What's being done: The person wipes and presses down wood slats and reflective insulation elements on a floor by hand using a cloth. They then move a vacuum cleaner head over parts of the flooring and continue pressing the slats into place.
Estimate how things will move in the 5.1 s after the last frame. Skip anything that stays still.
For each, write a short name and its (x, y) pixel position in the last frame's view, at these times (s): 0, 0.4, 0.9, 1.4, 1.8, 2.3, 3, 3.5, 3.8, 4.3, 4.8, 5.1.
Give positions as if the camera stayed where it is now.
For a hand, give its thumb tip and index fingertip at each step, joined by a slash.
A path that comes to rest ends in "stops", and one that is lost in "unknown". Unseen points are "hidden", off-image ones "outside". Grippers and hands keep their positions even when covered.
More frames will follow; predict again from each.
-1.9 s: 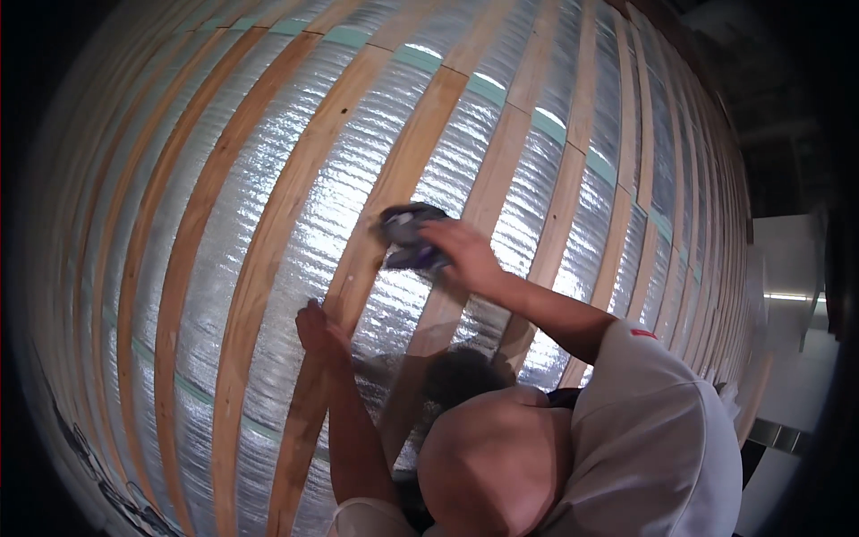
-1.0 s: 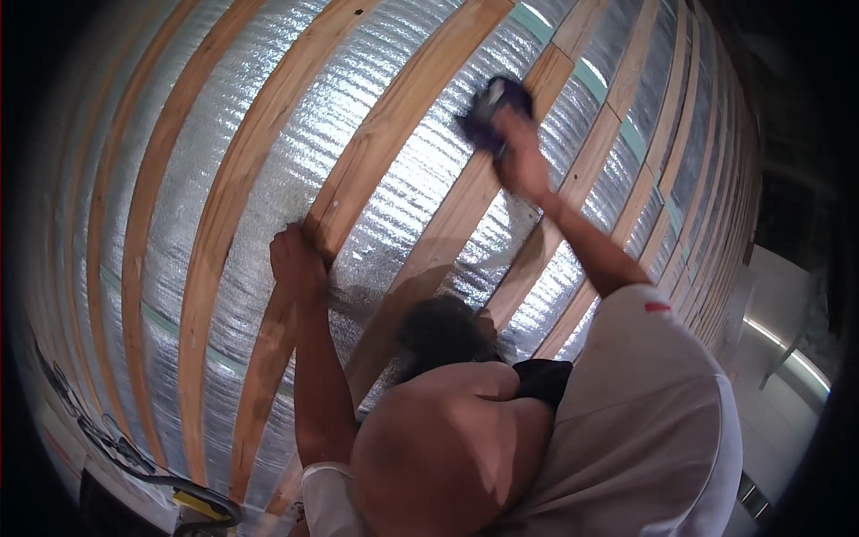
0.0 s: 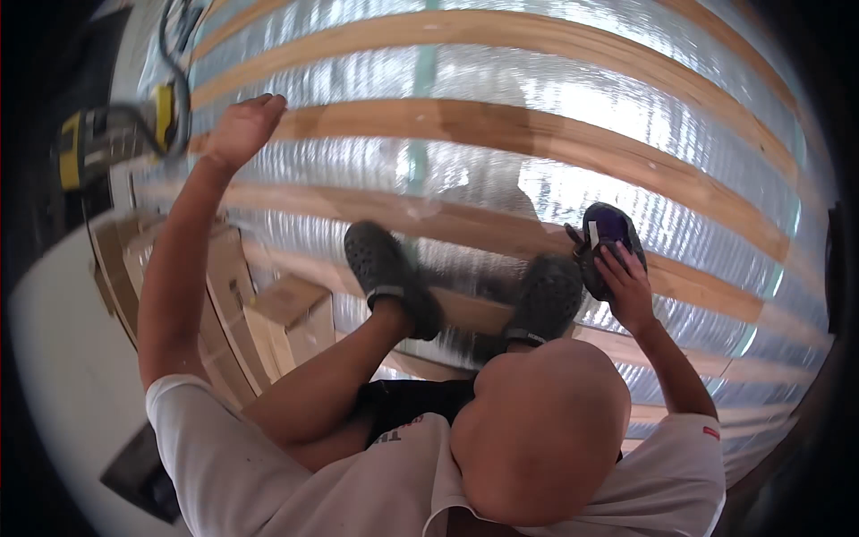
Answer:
purple and gray cloth: (607, 246) (551, 214) (536, 210) (387, 194) (253, 183) (264, 185) (492, 213) (486, 221) (473, 196) (419, 209) (601, 257) (681, 337)
long narrow cardboard box: (293, 342) (293, 342) (286, 374) (284, 353) (291, 365) (288, 365) (298, 366) (298, 366) (298, 366) (298, 366) hidden hidden
left hand: (276, 112)/(279, 105) (230, 288)/(225, 290) (250, 311)/(248, 312) (254, 297)/(253, 297) (265, 301)/(260, 301) (252, 294)/(252, 294) (391, 124)/(381, 122) (330, 173)/(330, 160) (268, 282)/(262, 271) (265, 279)/(268, 272) (280, 272)/(283, 268) (283, 257)/(283, 253)
right hand: (614, 284)/(600, 259) (578, 253)/(544, 233) (571, 252)/(539, 235) (413, 205)/(383, 204) (267, 184)/(249, 183) (282, 191)/(264, 188) (498, 252)/(489, 217) (494, 250)/(484, 221) (479, 226)/(462, 197) (427, 239)/(413, 219) (604, 281)/(608, 262) (688, 347)/(691, 332)

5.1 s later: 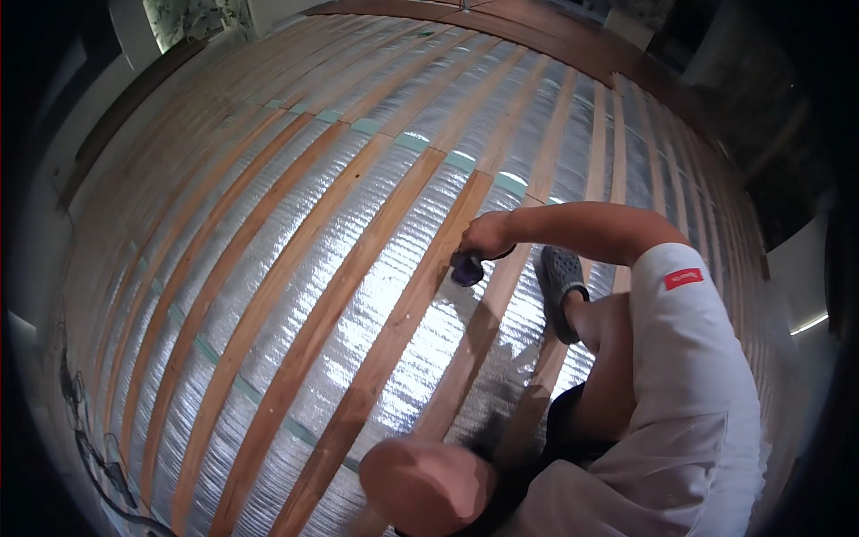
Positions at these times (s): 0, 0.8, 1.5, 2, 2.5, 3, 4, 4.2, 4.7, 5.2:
purple and gray cloth: (470, 264) (456, 199) (463, 181) (562, 192) (621, 133) (500, 142) (526, 88) (527, 83) (532, 77) (537, 62)
left hand: outside (328, 315)/(329, 309) (213, 486)/(210, 493) (382, 207)/(379, 208) (429, 154)/(426, 153) (463, 125)/(464, 125) (457, 131)/(456, 134) (451, 140)/(449, 143) (495, 82)/(495, 82) (493, 83)/(495, 80)
right hand: (476, 258)/(468, 255) (467, 207)/(456, 205) (467, 194)/(458, 184) (572, 186)/(560, 188) (623, 126)/(619, 130) (500, 159)/(498, 139) (525, 93)/(528, 84) (526, 88)/(529, 80) (527, 82)/(532, 73) (538, 64)/(539, 57)

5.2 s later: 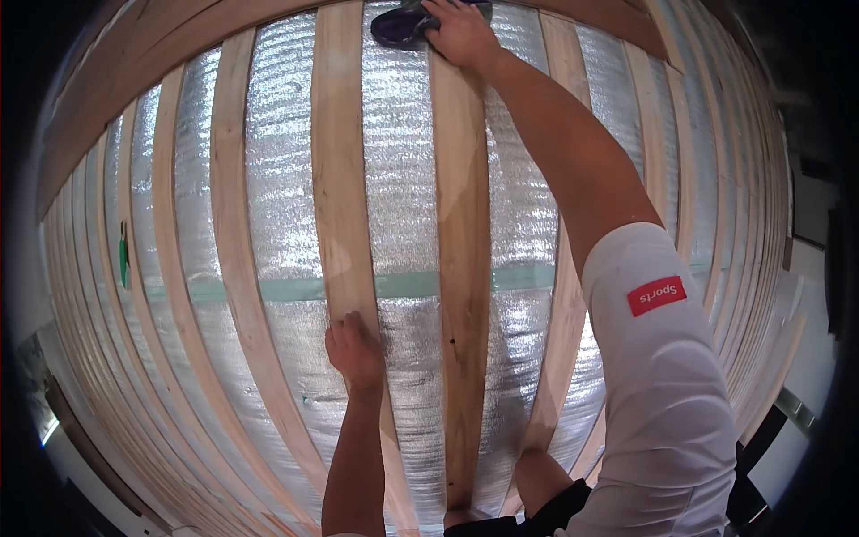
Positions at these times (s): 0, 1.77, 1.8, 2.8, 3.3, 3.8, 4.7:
purple and gray cloth: (423, 19) (374, 329) (385, 346) (267, 340) (238, 102) (251, 50) (264, 342)
left hand: (356, 325)/(355, 313) (331, 345)/(327, 332) (326, 357)/(323, 344) (285, 394)/(283, 386) (292, 404)/(289, 397) (295, 402)/(279, 392) (342, 460)/(335, 457)
right hand: (430, 29)/outside (385, 343)/(355, 326) (390, 364)/(365, 350) (296, 341)/(264, 346) (269, 97)/(233, 96) (256, 60)/(250, 45) (293, 339)/(257, 346)

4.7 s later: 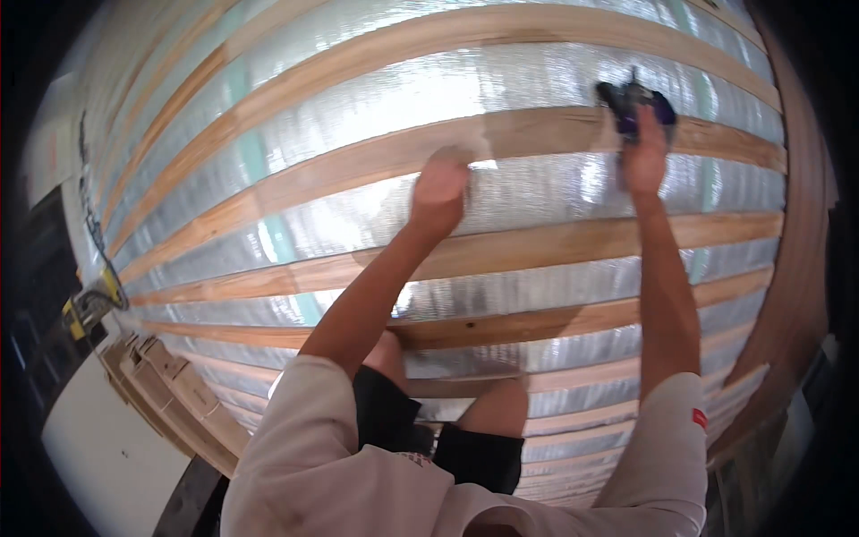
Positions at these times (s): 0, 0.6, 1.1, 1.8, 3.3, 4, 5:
purple and gray cloth: (636, 110) (291, 187) (373, 164) (301, 68) (407, 201) (454, 180) outside
left hand: (457, 177)/(464, 167) (307, 256)/(302, 244) (309, 250)/(309, 246) (312, 253)/(311, 247) (301, 242)/(303, 241) (323, 254)/(317, 247) (311, 272)/(315, 279)
right hand: (635, 140)/(640, 105) (292, 205)/(280, 187) (403, 189)/(367, 164) (307, 83)/(298, 66) (420, 227)/(401, 199) (471, 182)/(477, 167) (405, 5)/outside

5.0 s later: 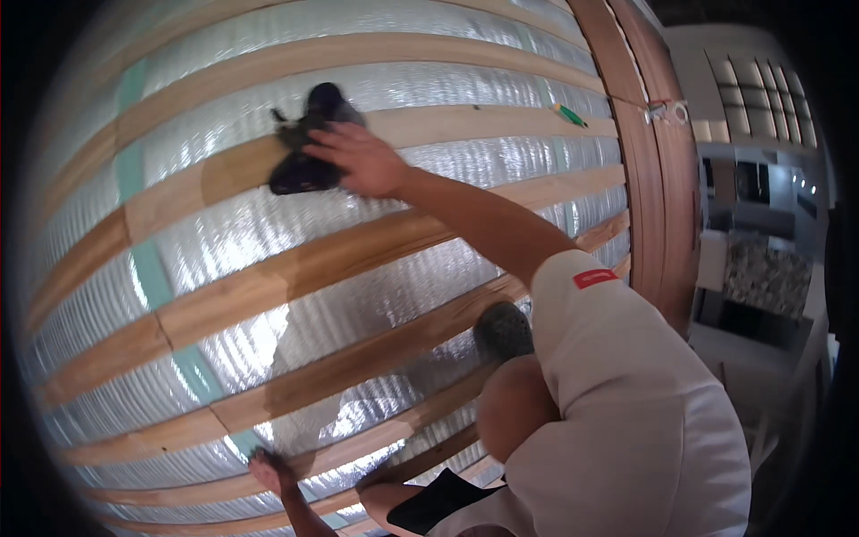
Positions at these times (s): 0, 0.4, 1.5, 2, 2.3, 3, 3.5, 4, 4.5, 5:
purple and gray cloth: (313, 142) (543, 117) (589, 116) (570, 127) (586, 186) (573, 187) (530, 222) (535, 228) (592, 165) (396, 219)
green utility knife: (570, 115) (570, 115) (609, 146) (616, 153) stops
left hand: (265, 450)/(269, 453) (261, 465)/(256, 461) (299, 516)/(294, 510) (297, 482)/(291, 476) (279, 448)/(273, 439) (283, 462)/(275, 455) (469, 243)/(460, 236) (499, 226)/(488, 225) (307, 530)/(312, 528) (326, 436)/(325, 432)
right hand: (342, 180)/(309, 146) (548, 141)/(538, 109) (583, 117)/(588, 114) (566, 135)/(569, 122) (591, 199)/(595, 180) (578, 192)/(582, 175) (542, 234)/(539, 212) (544, 241)/(540, 218) (589, 181)/(595, 167) (403, 240)/(391, 216)

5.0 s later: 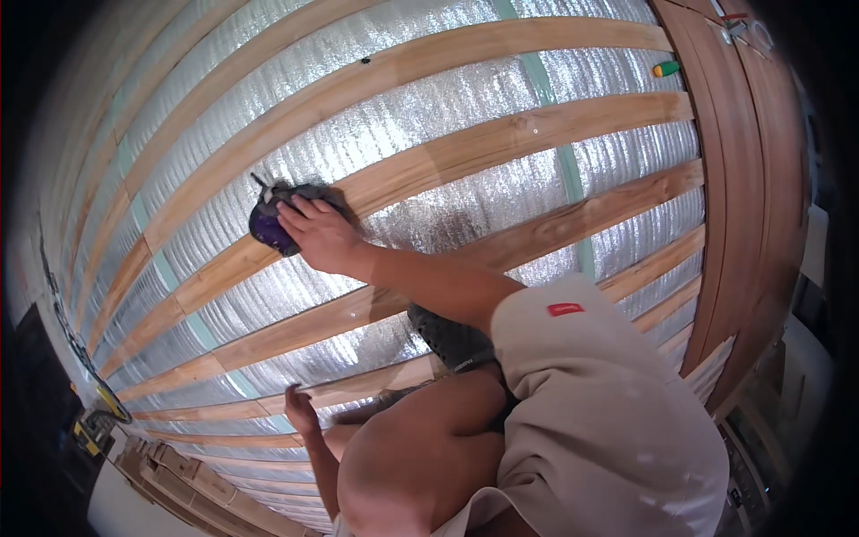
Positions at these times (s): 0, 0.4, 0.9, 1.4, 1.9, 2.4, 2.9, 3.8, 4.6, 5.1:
purple and gray cloth: (293, 215) (553, 106) (405, 171) (653, 87) (384, 254) (323, 313) (311, 299) (314, 455) (224, 452) (205, 457)
left hand: (297, 392)/(300, 388) (293, 444)/(290, 437) (268, 354)/(273, 355) (313, 445)/(314, 445) (332, 494)/(335, 493) (467, 502)/(475, 500) (381, 484)/(388, 483) (309, 488)/(315, 485) (288, 479)/(287, 479) (294, 477)/(293, 476)
right hand: (305, 233)/(285, 214) (578, 136)/(568, 105) (434, 204)/(408, 178) (648, 102)/(655, 99) (417, 250)/(396, 238) (374, 315)/(341, 326) (325, 295)/(321, 294) (343, 457)/(327, 463) (238, 453)/(229, 458) (208, 459)/(202, 461)

